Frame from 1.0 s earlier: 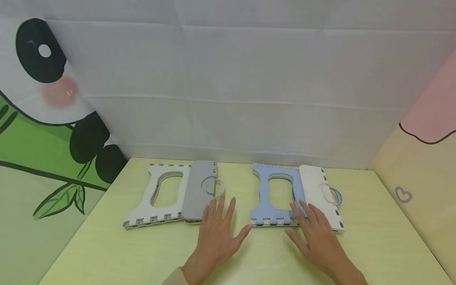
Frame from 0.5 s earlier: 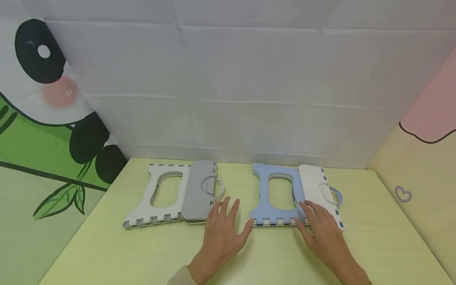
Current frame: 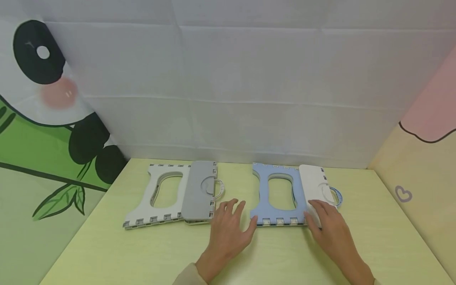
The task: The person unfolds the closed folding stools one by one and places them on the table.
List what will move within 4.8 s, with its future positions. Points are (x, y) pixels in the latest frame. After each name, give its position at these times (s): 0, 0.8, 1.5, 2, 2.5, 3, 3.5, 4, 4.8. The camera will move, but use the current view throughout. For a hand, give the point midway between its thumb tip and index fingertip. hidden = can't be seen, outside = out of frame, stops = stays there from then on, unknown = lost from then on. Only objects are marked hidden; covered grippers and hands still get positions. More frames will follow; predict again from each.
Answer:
left hand: (243, 209) (252, 209) (260, 209) (264, 209) (269, 209) (274, 211) (278, 213) (278, 215) (276, 217)
right hand: (300, 207) (312, 202) (320, 198) (325, 198) (329, 196) stops

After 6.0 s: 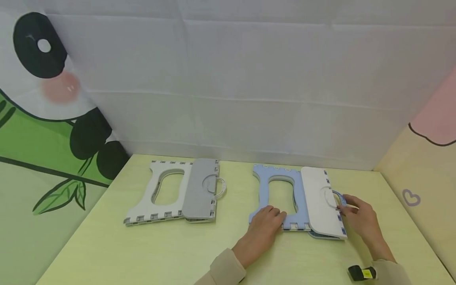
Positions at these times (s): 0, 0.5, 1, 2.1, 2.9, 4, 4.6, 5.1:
blue and white folding stool: (299, 200) (300, 202) (300, 203) (305, 202) (309, 202) (315, 198) (317, 198) (319, 196)
left hand: (276, 221) (277, 224) (276, 227) (282, 230) (284, 231) (288, 233) stops
right hand: (334, 201) (335, 201) (335, 202) (345, 193) (349, 187) (354, 179) (354, 176) (351, 171)

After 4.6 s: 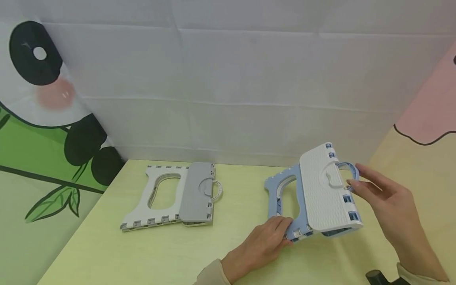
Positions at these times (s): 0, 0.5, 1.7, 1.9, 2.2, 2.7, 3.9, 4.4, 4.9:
left hand: (286, 231) (287, 231) (291, 231) stops
right hand: (345, 175) (342, 170) (334, 166) (333, 164) (330, 162) (325, 161) (319, 170) (323, 180) (320, 193)

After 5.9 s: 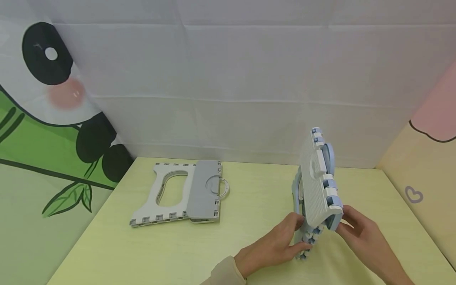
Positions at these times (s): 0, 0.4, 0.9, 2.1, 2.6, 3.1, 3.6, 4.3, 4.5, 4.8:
left hand: (302, 231) (302, 231) (302, 231) (302, 232) (301, 233) (300, 233) (299, 234) (297, 232) stops
right hand: (322, 214) (318, 216) (312, 222) (307, 227) (305, 227) (304, 227) (305, 227) (309, 228) (311, 229) (313, 228)

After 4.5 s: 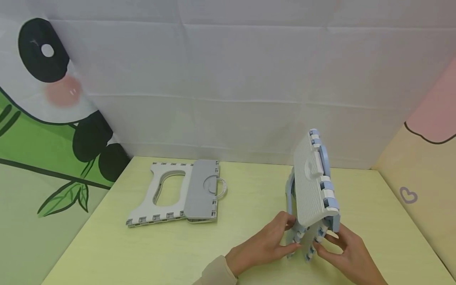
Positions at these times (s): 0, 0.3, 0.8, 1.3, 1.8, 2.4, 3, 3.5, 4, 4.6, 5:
left hand: (292, 233) (290, 233) (287, 232) (284, 232) (280, 231) (278, 231) (276, 231) (275, 230) stops
right hand: (308, 230) (310, 229) (314, 229) (317, 229) (321, 231) (324, 233) (327, 233) (329, 234) stops

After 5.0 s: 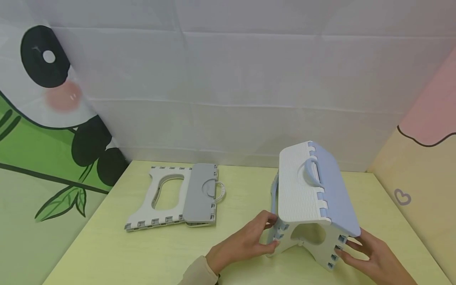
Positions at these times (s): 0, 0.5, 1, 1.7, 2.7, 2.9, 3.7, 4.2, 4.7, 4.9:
left hand: (271, 231) (272, 232) (270, 229) (264, 214) (277, 208) (282, 210) (294, 215) stops
right hand: (329, 237) (329, 236) (334, 239) (345, 231) (356, 212) (350, 213) (335, 215) (329, 219) (333, 221) (333, 222)

